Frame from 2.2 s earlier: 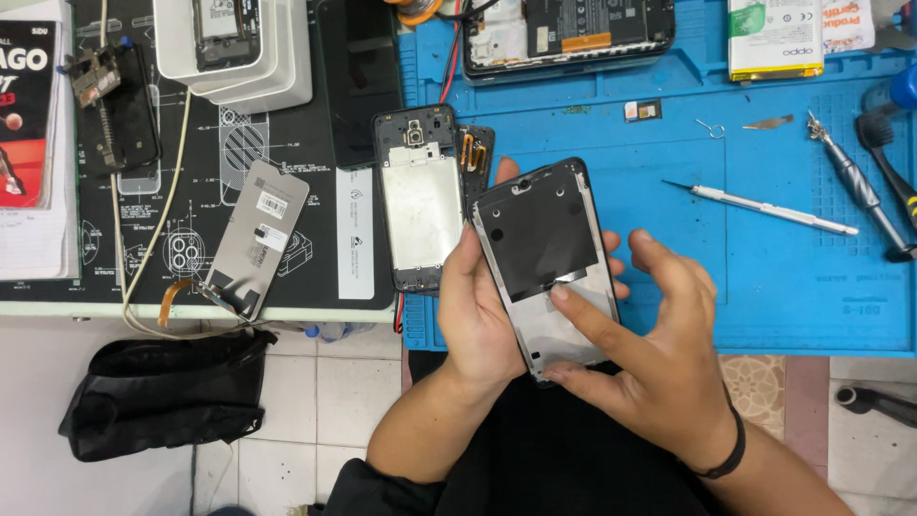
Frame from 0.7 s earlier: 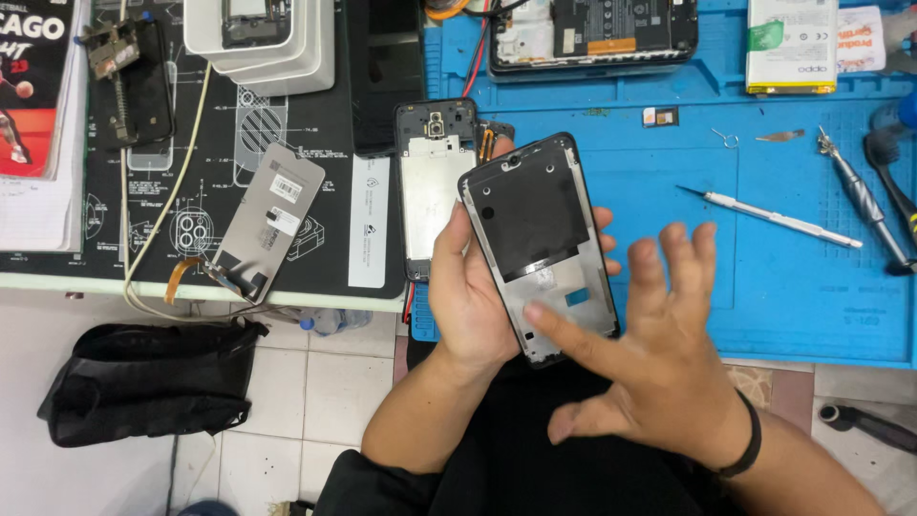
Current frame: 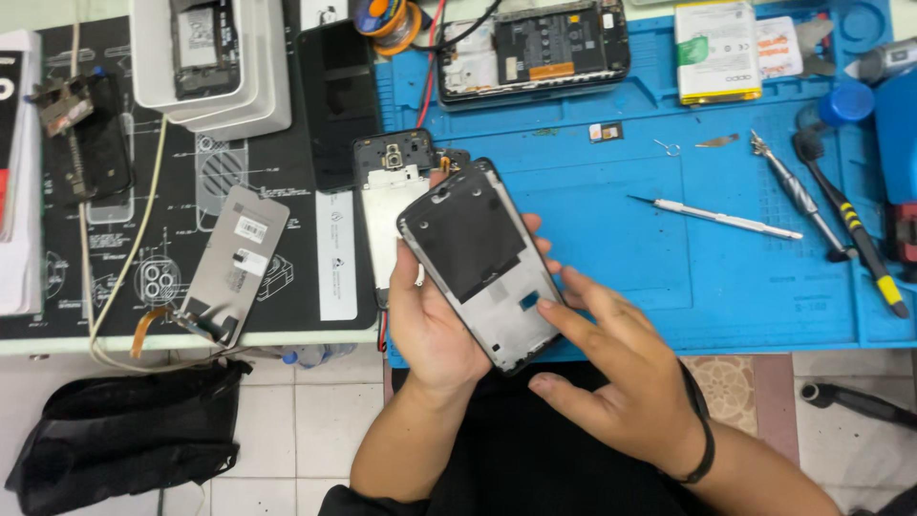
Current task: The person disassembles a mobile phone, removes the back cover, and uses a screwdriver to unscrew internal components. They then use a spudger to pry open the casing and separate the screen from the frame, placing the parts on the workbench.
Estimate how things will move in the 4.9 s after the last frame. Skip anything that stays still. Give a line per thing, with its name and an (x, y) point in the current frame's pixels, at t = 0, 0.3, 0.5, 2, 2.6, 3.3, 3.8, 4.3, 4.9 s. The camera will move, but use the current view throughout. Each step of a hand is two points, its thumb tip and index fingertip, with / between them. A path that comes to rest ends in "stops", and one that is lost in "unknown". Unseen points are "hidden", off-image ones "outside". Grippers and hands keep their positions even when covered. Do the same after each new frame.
opened phone chassis with circuit board: (480, 267) (489, 256) (493, 264) (522, 257) (614, 240) (590, 250) (595, 247) (587, 246) (597, 246)
left hand: (395, 240)/(469, 176) (410, 233)/(495, 192) (414, 234)/(500, 192) (479, 281)/(470, 194) (583, 295)/(539, 203) (564, 293)/(557, 240) (552, 282)/(550, 232) (546, 282)/(547, 237) (548, 286)/(548, 240)
right hand: (530, 382)/(544, 304) (660, 271)/(672, 244) (715, 231)/(730, 214) (533, 370)/(575, 242) (703, 289)/(610, 261) (630, 261)/(655, 216) (644, 268)/(666, 221) (648, 271)/(650, 241) (651, 271)/(656, 242)

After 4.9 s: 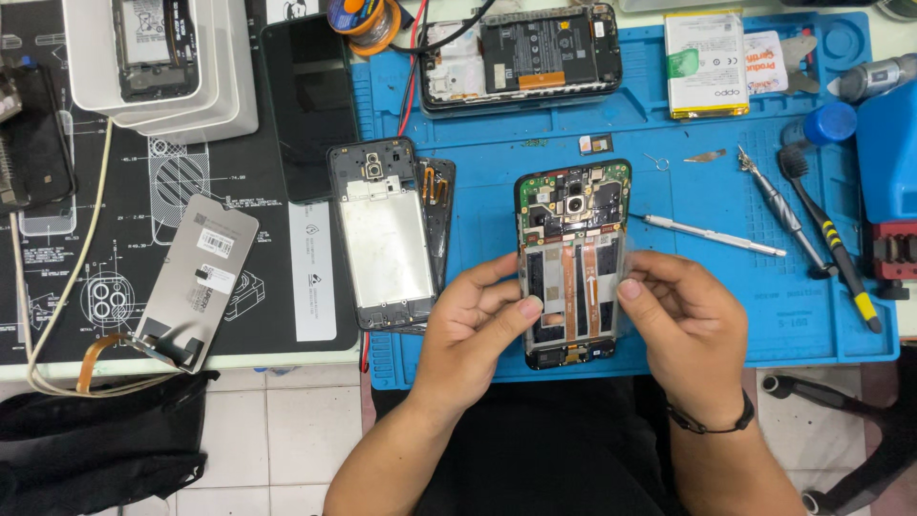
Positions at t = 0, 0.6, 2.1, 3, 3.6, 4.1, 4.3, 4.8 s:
opened phone chassis with circuit board: (573, 264) (568, 270) (572, 269) (570, 266) (578, 276) (580, 274) (585, 275) (586, 281)
left hand: (526, 306)/(526, 257) (525, 302)/(523, 257) (528, 313)/(520, 260) (526, 321)/(517, 267) (533, 325)/(527, 268) stops
right hand: (626, 287)/(629, 259) (623, 286)/(633, 254) (608, 263)/(617, 241) (609, 264)/(639, 207) (605, 256)/(607, 224) (603, 259)/(612, 204) (593, 266)/(599, 209) (577, 261)/(583, 223)

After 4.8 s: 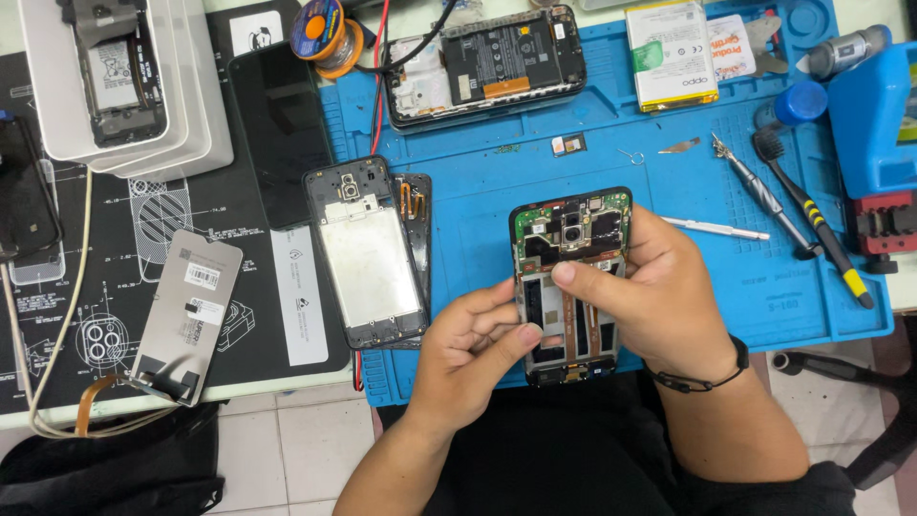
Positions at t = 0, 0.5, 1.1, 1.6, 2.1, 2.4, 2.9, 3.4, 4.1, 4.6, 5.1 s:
opened phone chassis with circuit board: (570, 287) (535, 262) (523, 248) (524, 248) (495, 261) (482, 269) (485, 265) (493, 270) (471, 260) (440, 268) (438, 268)
left hand: (522, 337)/(516, 283) (505, 317)/(490, 264) (494, 305)/(473, 250) (497, 309)/(478, 251) (523, 338)/(480, 235) (458, 317)/(501, 253) (432, 295)/(490, 271) (454, 313)/(514, 269) (430, 292)/(499, 250) (393, 298)/(466, 249) (391, 295)/(463, 247)
right hand: (558, 268)/(562, 230) (584, 306)/(588, 222) (617, 315)/(588, 294) (612, 315)/(586, 296) (546, 375)/(558, 327) (505, 407)/(515, 346) (499, 326)/(511, 256) (534, 323)/(559, 234) (647, 333)/(693, 201) (580, 433)/(538, 314) (568, 442)/(532, 357)

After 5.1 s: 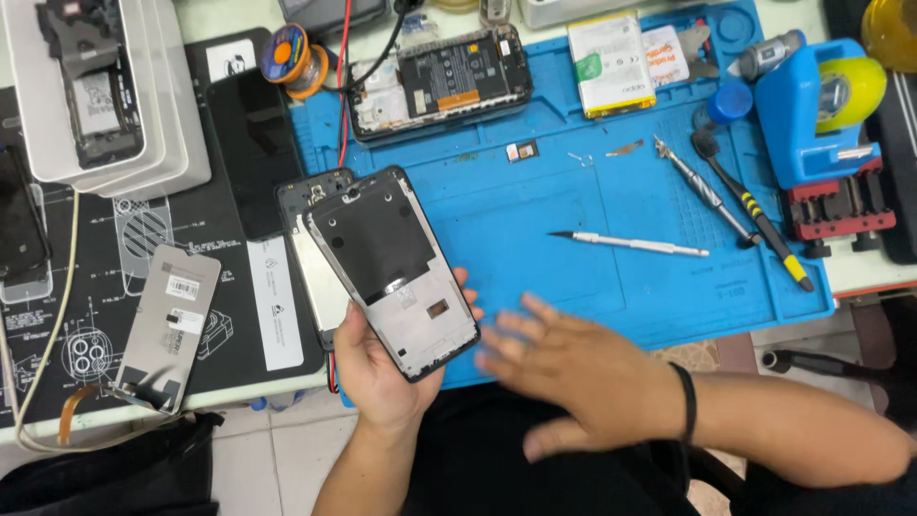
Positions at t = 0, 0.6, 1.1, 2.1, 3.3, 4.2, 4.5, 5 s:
opened phone chassis with circuit board: (391, 272) (395, 276) (429, 272) (541, 280) (526, 275) stops
silver craft knife: (630, 244) (662, 226) (673, 209) hidden (697, 233) hidden hidden hidden
metal precision screwdriver: (704, 189) (704, 189) (704, 189) (704, 189) (711, 191) (488, 231) (479, 225) (473, 223)
left hand: (348, 301)/(416, 251) (357, 309)/(421, 257) (403, 312)/(453, 261) (488, 345)/(452, 305) (497, 325)/(447, 272) (497, 326)/(438, 267) stops
right hand: (526, 436)/(490, 354) (649, 228)/(641, 205) (635, 246)/(637, 217) (593, 253)/(550, 229) (722, 208)/(730, 183) (503, 235)/(498, 212) (480, 232)/(476, 210) (475, 228)/(471, 209)

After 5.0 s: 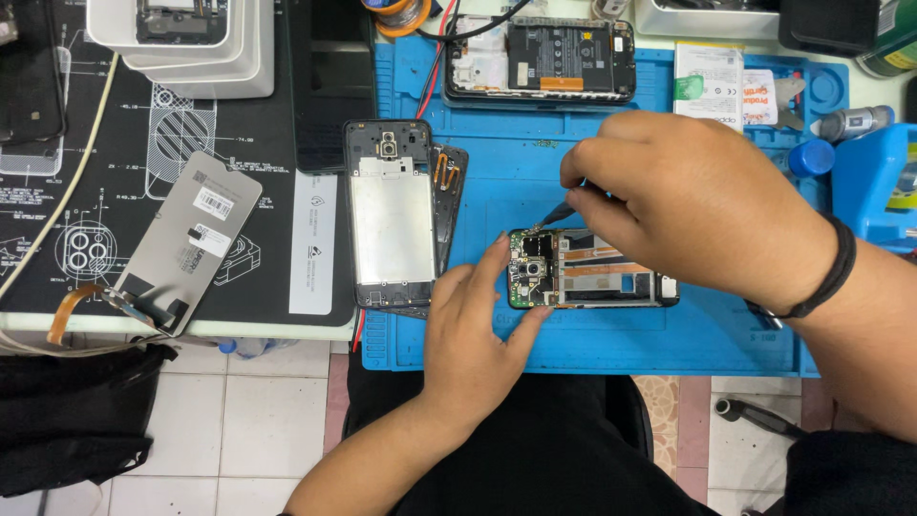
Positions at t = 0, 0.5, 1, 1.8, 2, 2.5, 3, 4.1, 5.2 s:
metal precision screwdriver: (582, 199) (580, 199) (571, 202) (556, 209) hidden hidden hidden (568, 206) hidden
right hand: (577, 206)/(578, 185) (576, 208)/(571, 181) (569, 209)/(560, 181) (568, 214)/(549, 180) (559, 219)/(546, 189) (545, 227)/(549, 191) (546, 229)/(590, 194) (572, 226)/(544, 193) (551, 233)/(568, 205)

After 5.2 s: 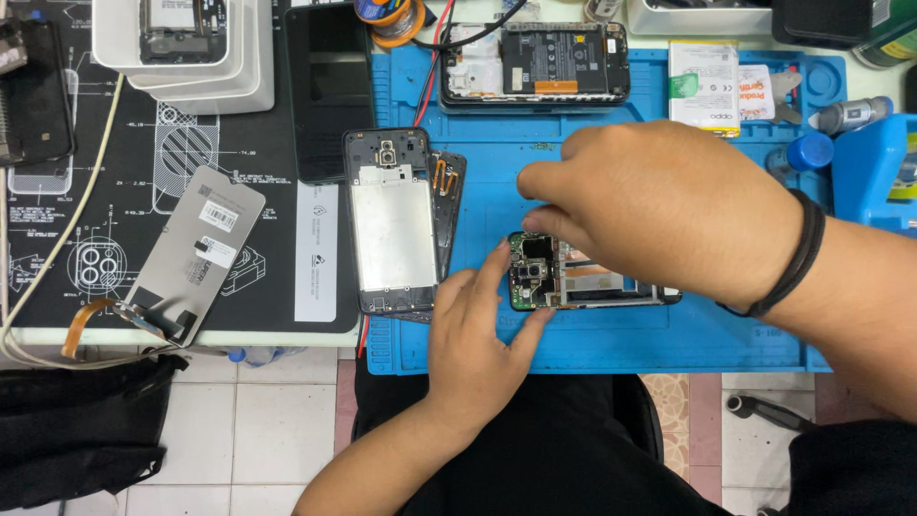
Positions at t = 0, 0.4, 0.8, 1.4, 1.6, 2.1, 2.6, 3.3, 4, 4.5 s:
metal precision screwdriver: hidden hidden hidden hidden hidden (579, 170) (575, 182) (574, 192) stops
left hand: (549, 314)/(502, 243) (549, 312)/(502, 245) (550, 314)/(504, 244) (551, 314)/(507, 245) (553, 317)/(507, 245) (556, 320)/(523, 264) (558, 318)/(524, 266) (560, 318)/(525, 266) (554, 318)/(520, 266) (553, 330)/(520, 277)
right hand: (548, 234)/(563, 206) (545, 225)/(563, 202) (544, 222)/(563, 195) (549, 218)/(563, 198) (552, 223)/(559, 202) (587, 180)/(577, 161) (655, 210)/(630, 193) (634, 295)/(641, 202) (727, 268)/(746, 250) (483, 386)/(482, 375)

